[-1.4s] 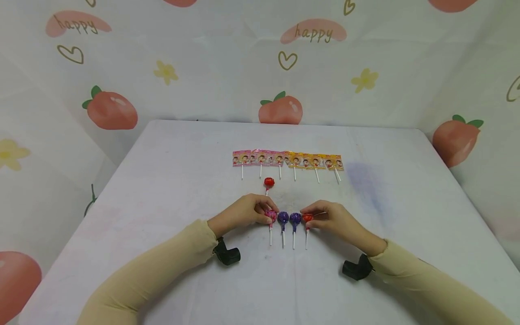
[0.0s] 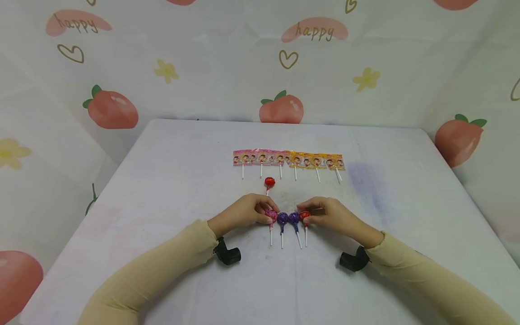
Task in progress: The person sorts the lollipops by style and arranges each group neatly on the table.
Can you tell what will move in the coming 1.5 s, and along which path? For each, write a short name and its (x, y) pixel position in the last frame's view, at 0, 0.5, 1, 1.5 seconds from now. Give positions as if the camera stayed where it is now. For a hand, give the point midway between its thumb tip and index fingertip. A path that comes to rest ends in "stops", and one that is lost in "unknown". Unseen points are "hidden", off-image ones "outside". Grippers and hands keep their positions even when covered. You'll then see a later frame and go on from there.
right hand: (300, 215) (288, 169) (264, 173) (264, 182)

